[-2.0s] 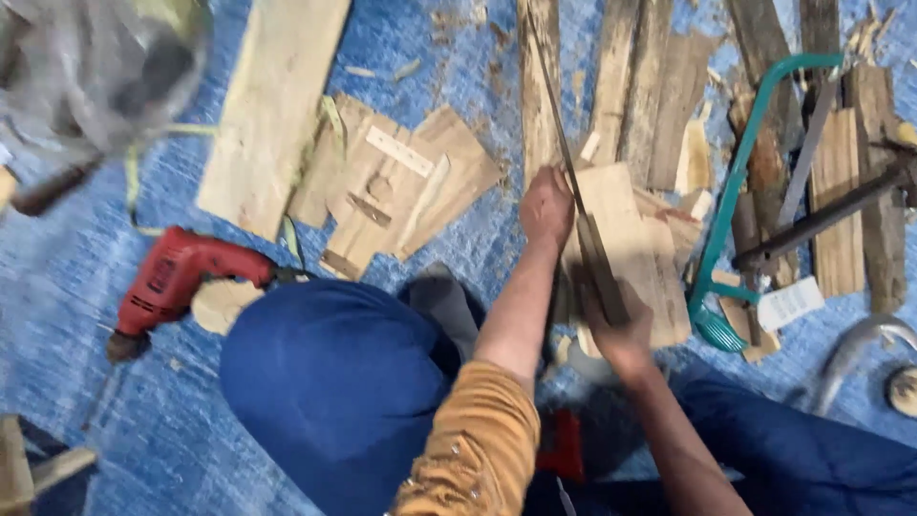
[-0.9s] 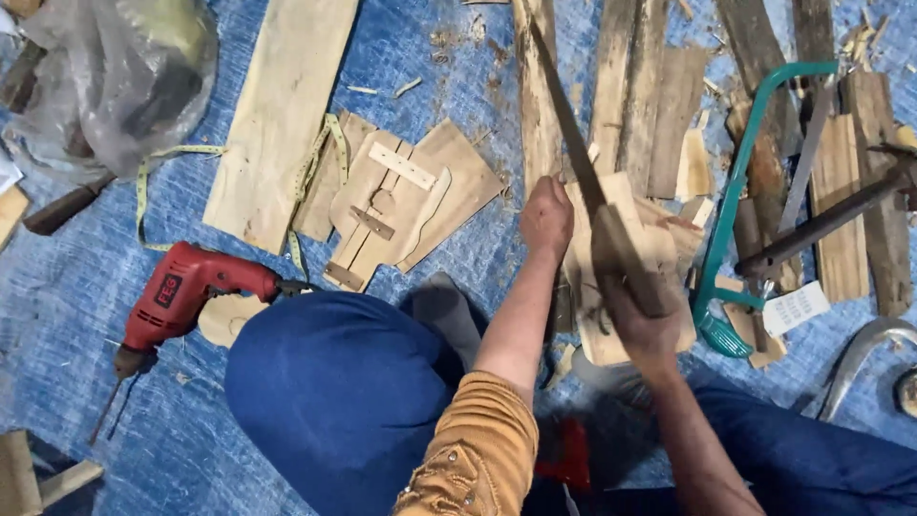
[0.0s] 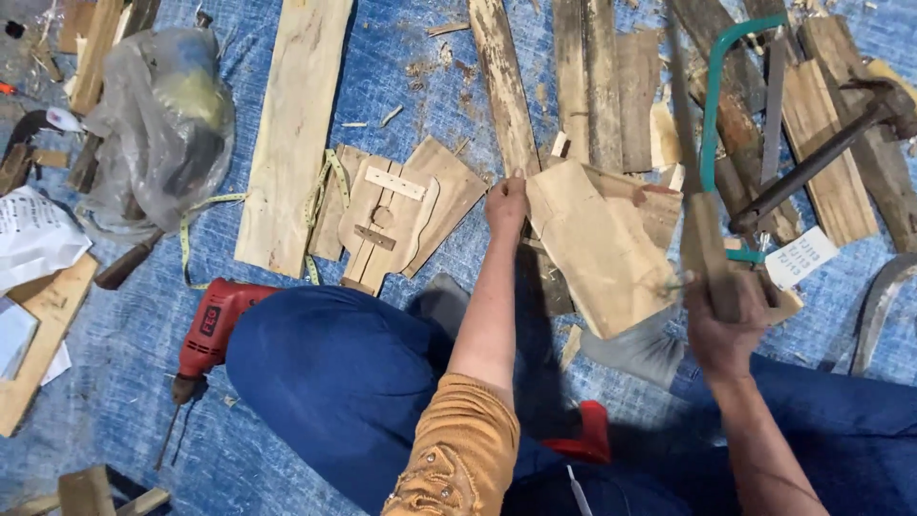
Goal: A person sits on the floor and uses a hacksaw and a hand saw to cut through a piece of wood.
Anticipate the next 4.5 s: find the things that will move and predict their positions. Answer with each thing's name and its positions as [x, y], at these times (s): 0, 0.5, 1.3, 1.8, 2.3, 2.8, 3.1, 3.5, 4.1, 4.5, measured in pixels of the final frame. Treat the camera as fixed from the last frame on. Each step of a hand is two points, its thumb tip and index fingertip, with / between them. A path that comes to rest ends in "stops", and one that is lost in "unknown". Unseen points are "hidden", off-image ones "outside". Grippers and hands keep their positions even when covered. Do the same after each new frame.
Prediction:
hand saw with wooden handle: [695, 186] [579, 226] [575, 237] [558, 215] [555, 213] [567, 232] [546, 199] [541, 196] [566, 236] [554, 215]
right hand: [694, 278]/[711, 291] [619, 321]/[628, 318] [617, 341]/[624, 331] [594, 301]/[605, 316] [594, 295]/[606, 311] [608, 332]/[615, 317] [572, 274]/[587, 286] [563, 270]/[579, 281] [593, 321]/[608, 319] [592, 307]/[601, 304]

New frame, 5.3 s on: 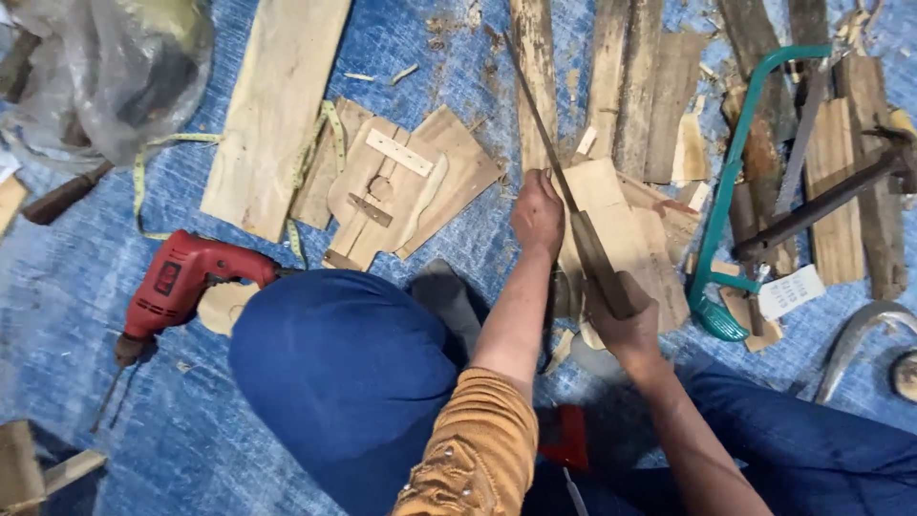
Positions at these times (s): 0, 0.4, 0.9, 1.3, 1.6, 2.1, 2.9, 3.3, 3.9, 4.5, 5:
hand saw with wooden handle: [569, 196] [575, 210] [576, 209] [572, 197] [580, 216] [585, 226] [575, 210] [589, 223] [586, 222] [591, 243] [577, 209]
right hand: [582, 283]/[593, 298] [596, 308]/[607, 317] [592, 293]/[605, 303] [592, 281]/[601, 300] [595, 308]/[609, 317] [600, 325]/[617, 319] [581, 291]/[592, 302] [599, 311]/[615, 324] [599, 314]/[612, 333] [606, 348]/[625, 346] [586, 297]/[601, 317]

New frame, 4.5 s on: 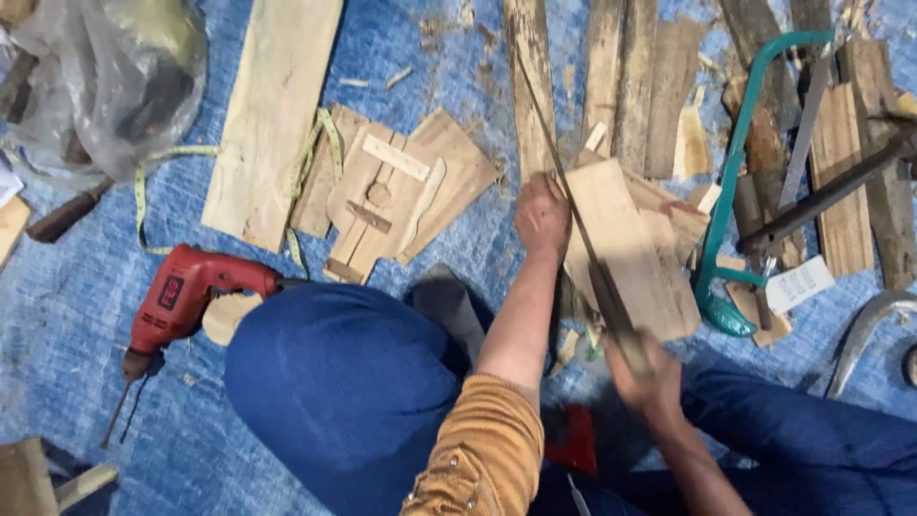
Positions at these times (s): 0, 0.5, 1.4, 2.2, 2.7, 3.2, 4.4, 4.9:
hand saw with wooden handle: [586, 239] [570, 206] [585, 227] [594, 260] [585, 240] [572, 205] [608, 259] [608, 283]
right hand: [602, 344]/[621, 341] [581, 294]/[597, 314] [593, 312]/[618, 323] [616, 371]/[629, 362] [593, 337]/[616, 333] [587, 289]/[600, 307] [638, 373]/[645, 371] [636, 396]/[647, 395]

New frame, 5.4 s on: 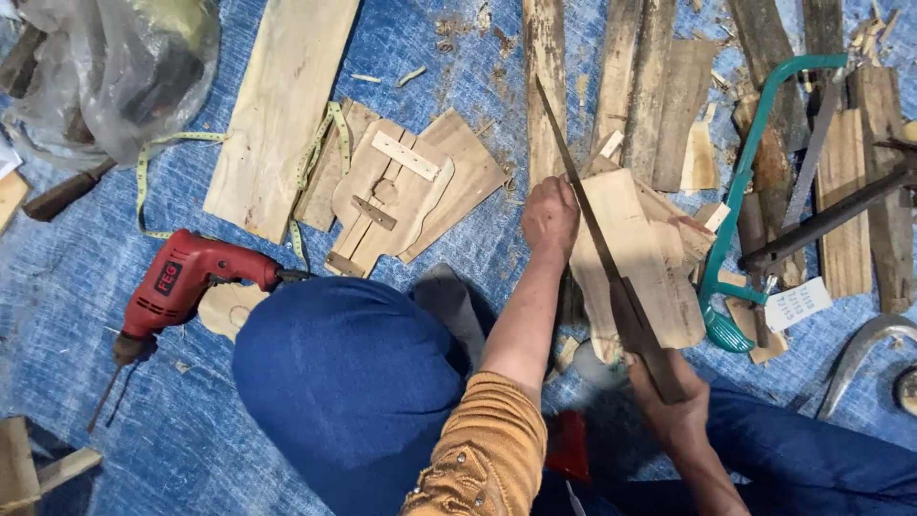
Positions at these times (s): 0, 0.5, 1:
hand saw with wooden handle: [608, 259] [599, 240] [588, 215]
right hand: [633, 370]/[640, 366] [610, 335]/[626, 341] [600, 299]/[613, 318]

